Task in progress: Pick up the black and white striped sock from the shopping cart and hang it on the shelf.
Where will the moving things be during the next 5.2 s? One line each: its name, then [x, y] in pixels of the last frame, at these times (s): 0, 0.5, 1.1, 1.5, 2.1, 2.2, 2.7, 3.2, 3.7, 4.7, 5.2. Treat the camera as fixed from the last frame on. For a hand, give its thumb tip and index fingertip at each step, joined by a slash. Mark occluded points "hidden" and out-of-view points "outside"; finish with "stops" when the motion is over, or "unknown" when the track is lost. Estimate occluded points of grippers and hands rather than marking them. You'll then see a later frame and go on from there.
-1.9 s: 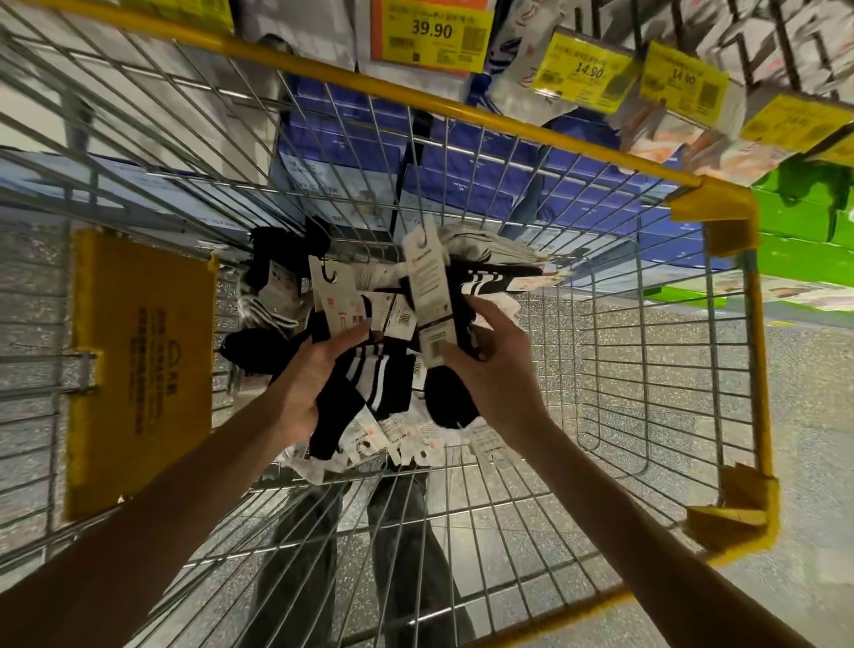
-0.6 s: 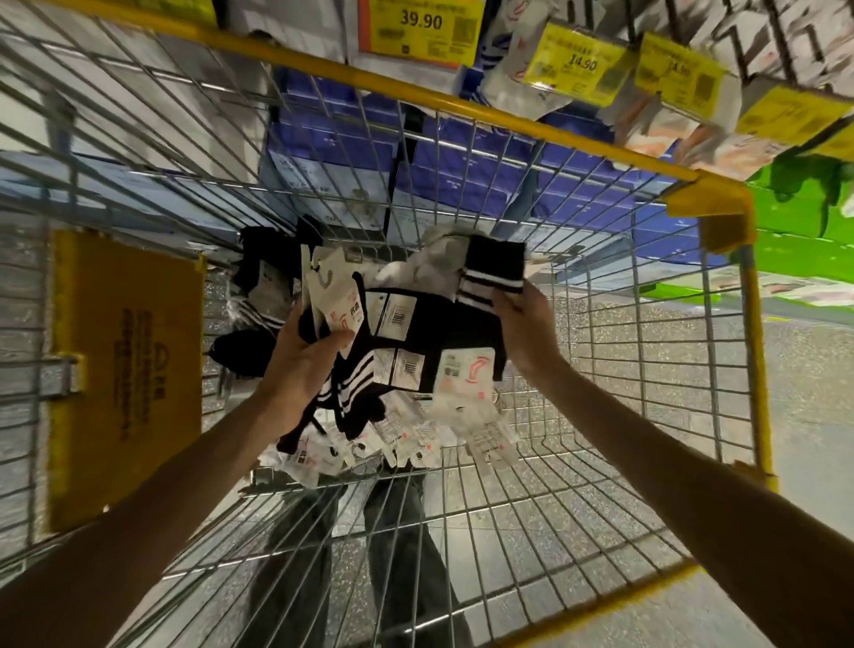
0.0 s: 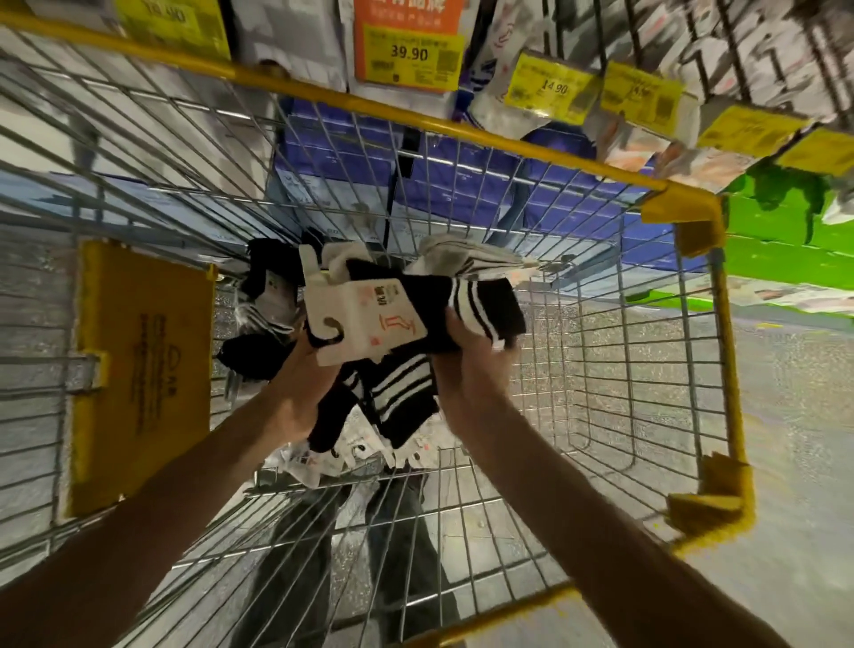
black sock with white stripes: [427, 314] [501, 262] hidden hidden hidden hidden hidden hidden hidden hidden hidden
black sock with white stripes: [390, 387] [437, 377] hidden hidden hidden hidden hidden outside hidden hidden outside
black sock with white stripes: [336, 405] [368, 427] hidden hidden hidden hidden outside outside outside hidden outside
left hand: [373, 336]/[374, 319] [472, 299]/[451, 242] unknown
right hand: [437, 322]/[481, 314] [481, 281]/[530, 314] unknown

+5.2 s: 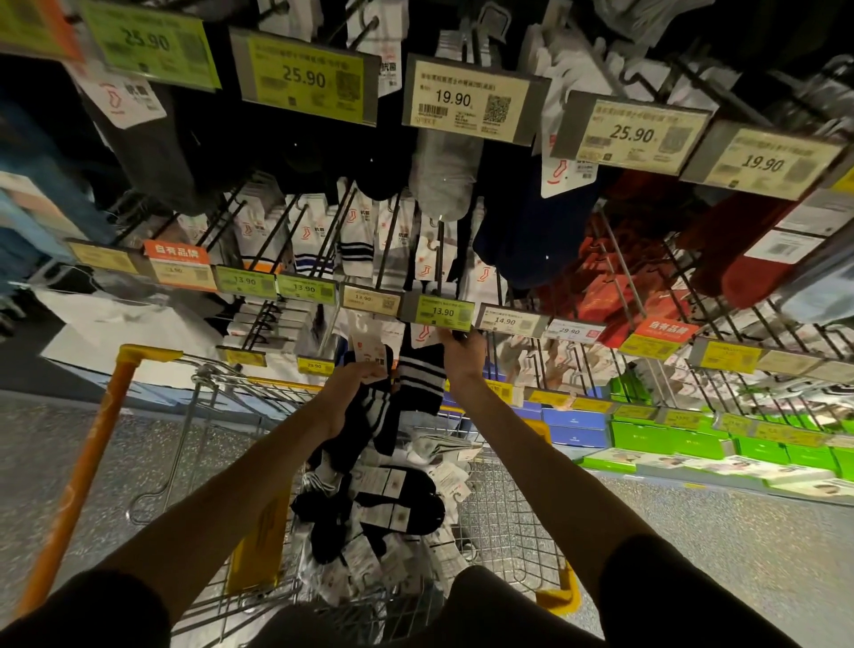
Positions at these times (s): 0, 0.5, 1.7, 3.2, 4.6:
black sock with white stripes: [422, 371] [433, 281] stops
black sock with white stripes: [363, 412] [372, 418] [420, 391] [423, 386] [423, 382]
left hand: [385, 371]/[388, 370] [384, 391]/[388, 377] [409, 378]/[412, 370] [409, 376]/[417, 362] [412, 363]/[416, 352]
right hand: [438, 329]/[441, 324] [437, 333]/[437, 337] [435, 340]/[439, 343] [431, 332]/[432, 323] [447, 331]/[442, 326]

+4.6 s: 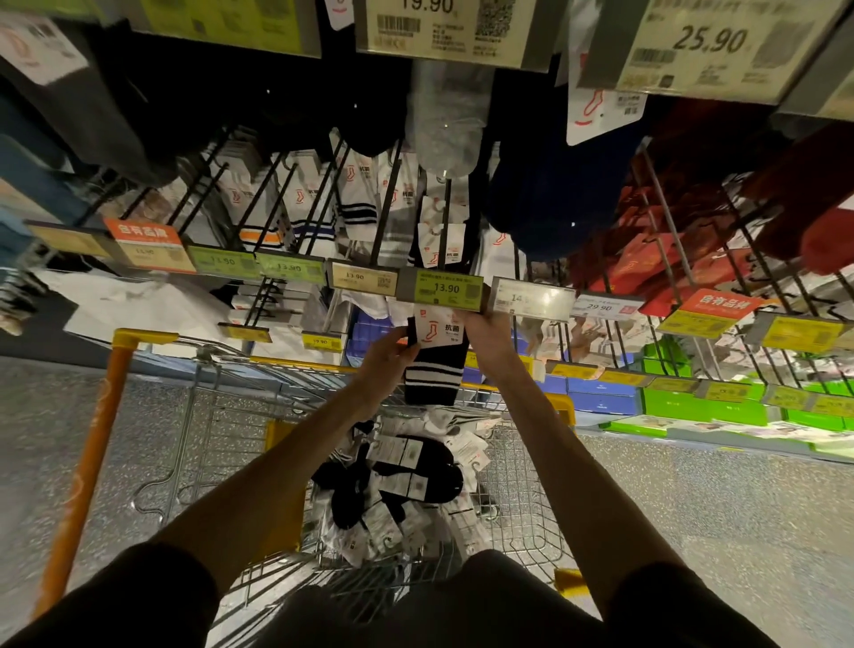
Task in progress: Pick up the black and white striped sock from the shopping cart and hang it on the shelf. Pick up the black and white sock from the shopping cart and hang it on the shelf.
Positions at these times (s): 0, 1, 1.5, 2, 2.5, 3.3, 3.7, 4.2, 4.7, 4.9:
black sock with white stripes: [435, 357] [440, 247] [434, 258] [428, 268] stops
black ankle sock with label: [419, 486] [419, 486] [419, 486] [419, 486] [419, 486] [419, 486] [408, 496] [409, 511] [360, 516] [360, 522]
black ankle sock with label: [414, 454] [414, 454] [414, 454] [414, 454] [414, 454] [414, 454] [396, 470] [415, 495] [370, 506] [371, 511]
left hand: [417, 345]/[422, 331] [401, 311]/[405, 311] unknown
right hand: [455, 309]/[449, 302] [420, 314]/[421, 297] unknown

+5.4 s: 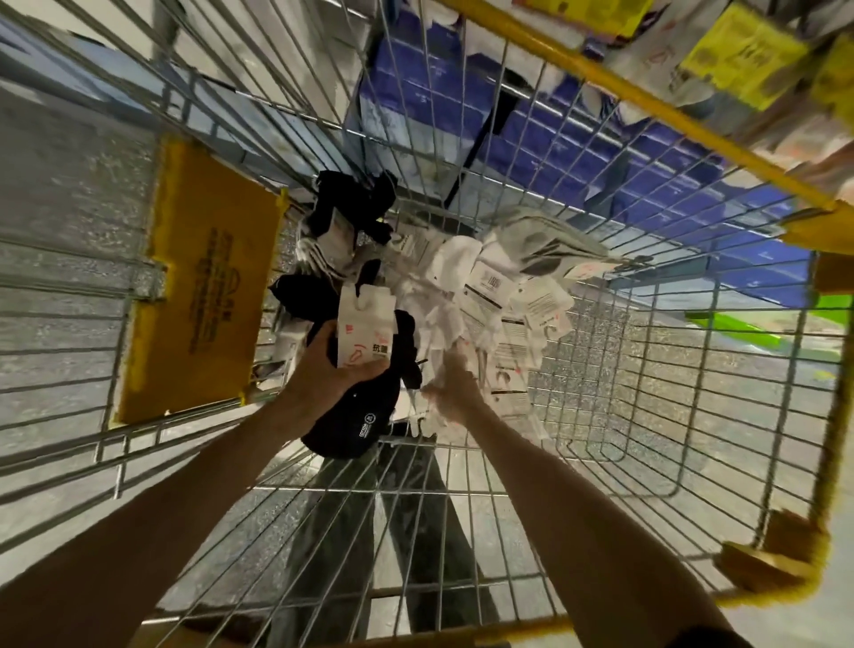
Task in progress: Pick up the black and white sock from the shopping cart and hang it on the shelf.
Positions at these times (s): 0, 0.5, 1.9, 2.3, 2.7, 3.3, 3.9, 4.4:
black ankle sock with label: [388, 370] [398, 337] hidden hidden hidden hidden hidden hidden
white ankle sock with label: [443, 354] [564, 302] hidden hidden hidden hidden hidden hidden
left hand: [386, 365]/[359, 323] [390, 334]/[358, 278] unknown
right hand: [432, 391]/[448, 353] [508, 353]/[502, 318] unknown

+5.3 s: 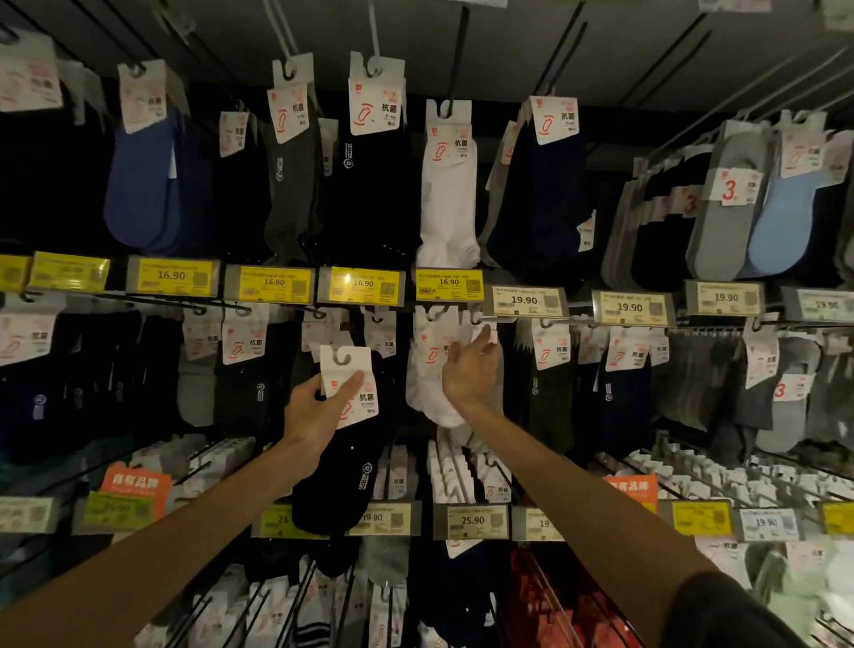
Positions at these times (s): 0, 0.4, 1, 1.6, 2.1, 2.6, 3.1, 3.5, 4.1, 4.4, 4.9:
black ankle sock with label: [342, 452] [339, 449] [343, 438] [331, 458] [419, 415] [368, 432] [357, 406] [352, 398] [365, 372] [373, 368] [364, 355]
black ankle sock with label: hidden hidden hidden [310, 460] [295, 430] [310, 444] [302, 417] [302, 409] [289, 407] [273, 415] [313, 417]
white ankle sock with label: [438, 370] [424, 376] [426, 364] [382, 359] stops
left hand: [358, 377]/[354, 372] [358, 375]/[354, 374] [359, 369]/[360, 365] [349, 377]/[350, 370] [292, 400]/[295, 368] [323, 416]/[340, 389] [325, 362]/[343, 372] [331, 354]/[343, 378] [319, 383]/[311, 379] [290, 392]/[294, 376] [321, 411]/[282, 345]
right hand: [455, 343]/[485, 327] [425, 375]/[417, 341] [409, 365]/[417, 361] [343, 406]/[366, 396] [444, 380]/[454, 372] [381, 376]/[388, 357] [377, 335]/[388, 318] [374, 332]/[379, 315] [359, 362]/[375, 328] [346, 388]/[351, 346] [338, 362]/[338, 368]

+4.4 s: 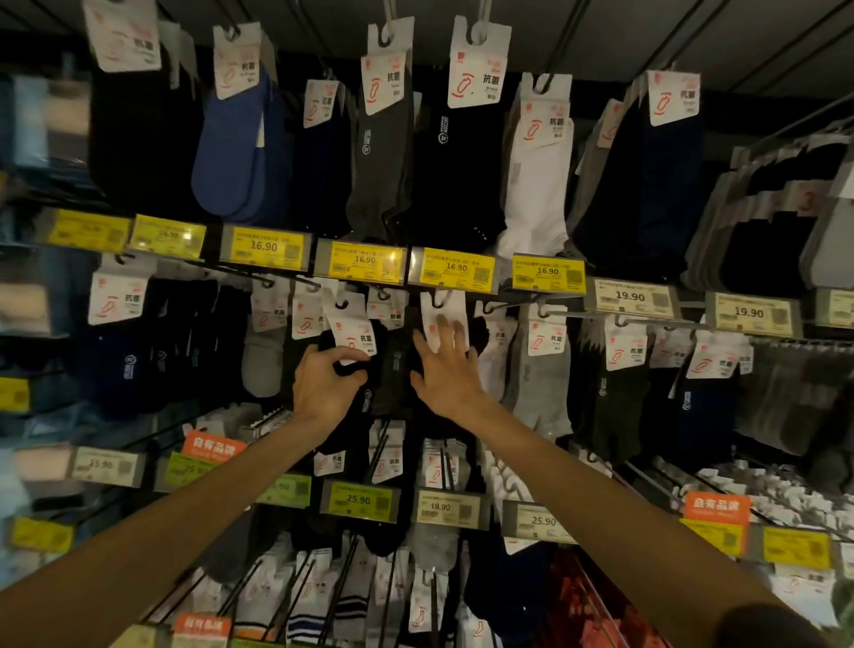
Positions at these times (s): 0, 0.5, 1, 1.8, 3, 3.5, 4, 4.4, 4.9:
black ankle sock with label: [350, 394] [391, 400] [445, 393] [437, 385] [438, 353] [435, 349] hidden hidden hidden
left hand: [364, 372]/[369, 357] [400, 395]/[361, 325] [445, 405]/[428, 319] [441, 375]/[432, 308] [367, 395]/[391, 387] [355, 417]/[380, 412] outside outside outside
right hand: [415, 373]/[420, 331] [416, 346]/[413, 352] [461, 354]/[482, 312] [454, 326]/[467, 295] [430, 353]/[433, 328] [423, 385]/[424, 364] outside outside outside

